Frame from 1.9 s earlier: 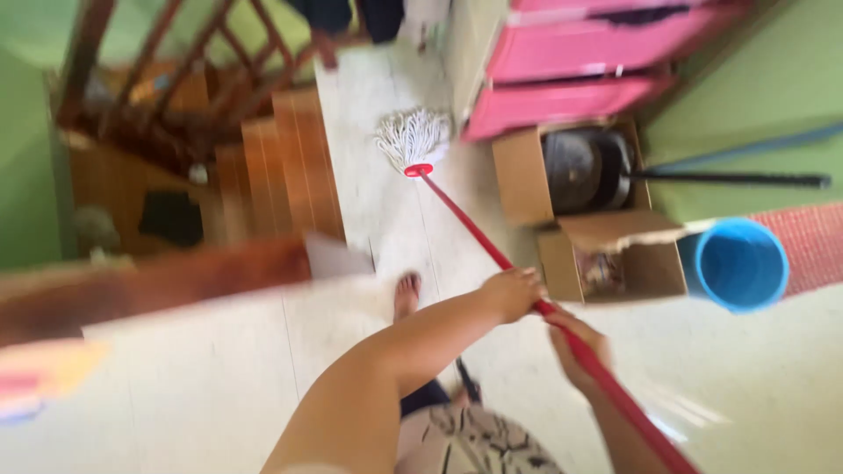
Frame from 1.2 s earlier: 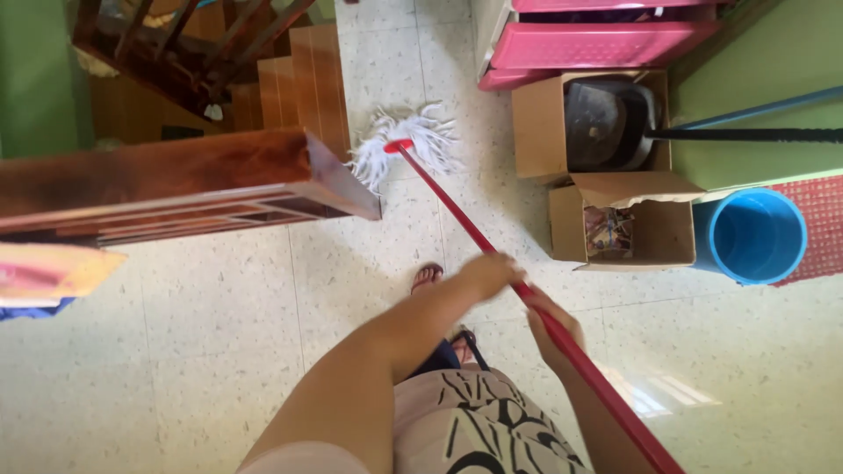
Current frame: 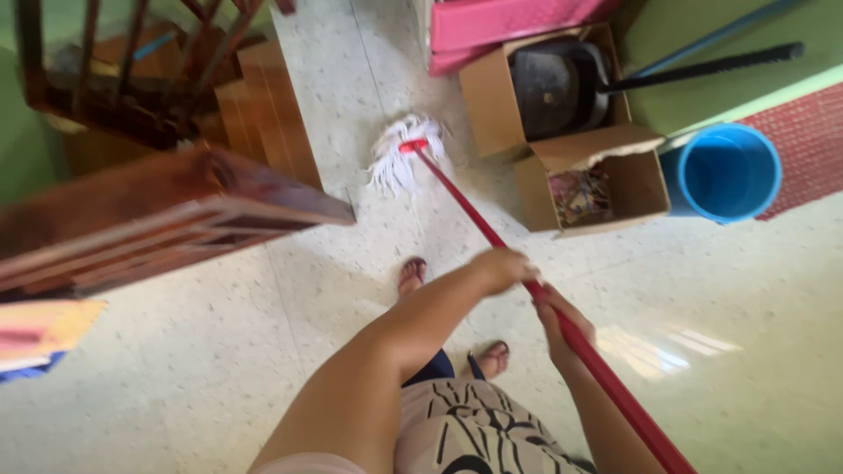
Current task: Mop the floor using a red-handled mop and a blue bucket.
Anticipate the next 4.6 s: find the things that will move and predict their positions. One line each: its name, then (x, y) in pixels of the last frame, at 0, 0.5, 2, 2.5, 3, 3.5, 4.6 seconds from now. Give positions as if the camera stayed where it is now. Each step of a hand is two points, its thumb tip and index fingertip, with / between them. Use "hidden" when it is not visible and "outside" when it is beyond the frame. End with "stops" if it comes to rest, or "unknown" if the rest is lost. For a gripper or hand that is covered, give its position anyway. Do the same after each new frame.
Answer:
red-handled string mop: (479, 221) (486, 222) (523, 306) (549, 422) (529, 276) (641, 340) (602, 391)
left hand: (527, 274)/(532, 276) (549, 291)/(550, 286) (568, 402)/(577, 405) outside (560, 322)/(564, 317) (760, 406)/(769, 394) (658, 351)/(652, 333)
right hand: (546, 308)/(547, 294) (571, 329)/(576, 314) (609, 467)/(615, 450) outside (601, 368)/(599, 356) outside (757, 378)/(737, 363)

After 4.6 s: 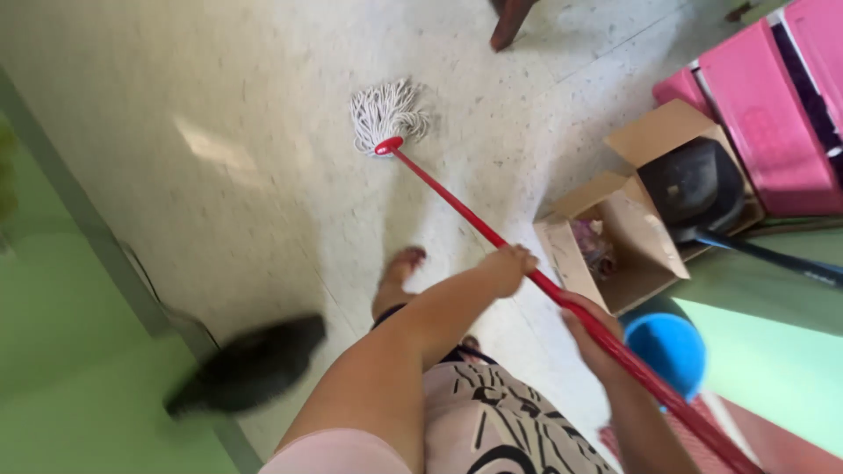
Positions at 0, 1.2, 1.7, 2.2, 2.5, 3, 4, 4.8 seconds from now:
red-handled string mop: (474, 220) (204, 330) (277, 339) (221, 346) (337, 349) (509, 442) (506, 460) (557, 419)
left hand: (522, 270)/(536, 261) (280, 325)/(286, 314) (352, 355)/(365, 336) (292, 346)/(298, 328) (413, 357)/(424, 348) outside outside outside
right hand: (566, 312)/(568, 298) (279, 354)/(272, 339) (391, 373)/(388, 362) (307, 373)/(305, 360) (450, 402)/(449, 386) outside outside outside

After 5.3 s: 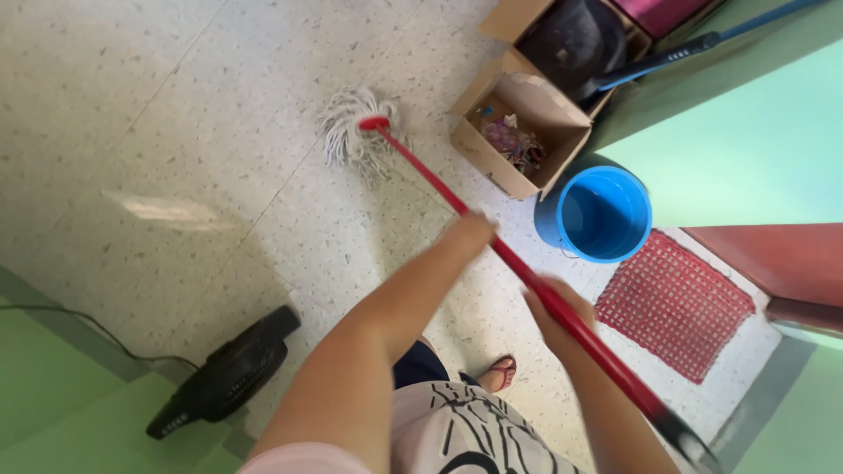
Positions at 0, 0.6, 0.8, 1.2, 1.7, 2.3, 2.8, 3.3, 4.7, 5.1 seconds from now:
red-handled string mop: (445, 194) (458, 207) (410, 146) (424, 213) (516, 332) (455, 410) outside outside (534, 471) (535, 473)
left hand: (497, 233)/(493, 232) (510, 253)/(519, 244) (447, 187)/(456, 171) (470, 245)/(481, 233) (629, 324)/(623, 310) (525, 367)/(521, 351) (487, 448)/(486, 432) (445, 467)/(443, 447) (618, 440)/(617, 429) (620, 443)/(618, 428)
right hand: (531, 301)/(538, 285) (563, 302)/(565, 301) (480, 215)/(485, 207) (523, 293)/(521, 284) (746, 337)/(727, 327) (622, 424)/(612, 417) outside outside outside outside/(705, 468)

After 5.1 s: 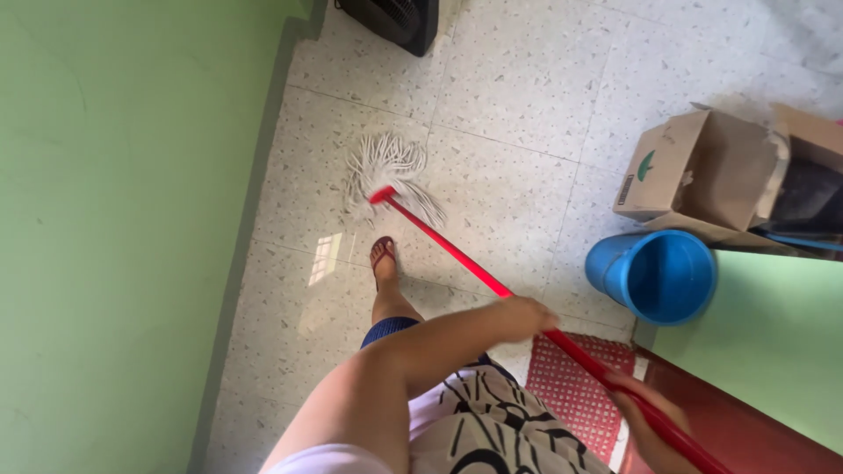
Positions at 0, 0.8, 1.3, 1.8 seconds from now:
red-handled string mop: (472, 267) (429, 184) (462, 258) (370, 111)
left hand: (544, 326)/(549, 323) (492, 242)/(494, 237) (523, 337)/(518, 338) (411, 174)/(417, 161)
right hand: (613, 394)/(608, 376) (536, 308)/(535, 293) (590, 431)/(593, 415) (403, 185)/(413, 164)

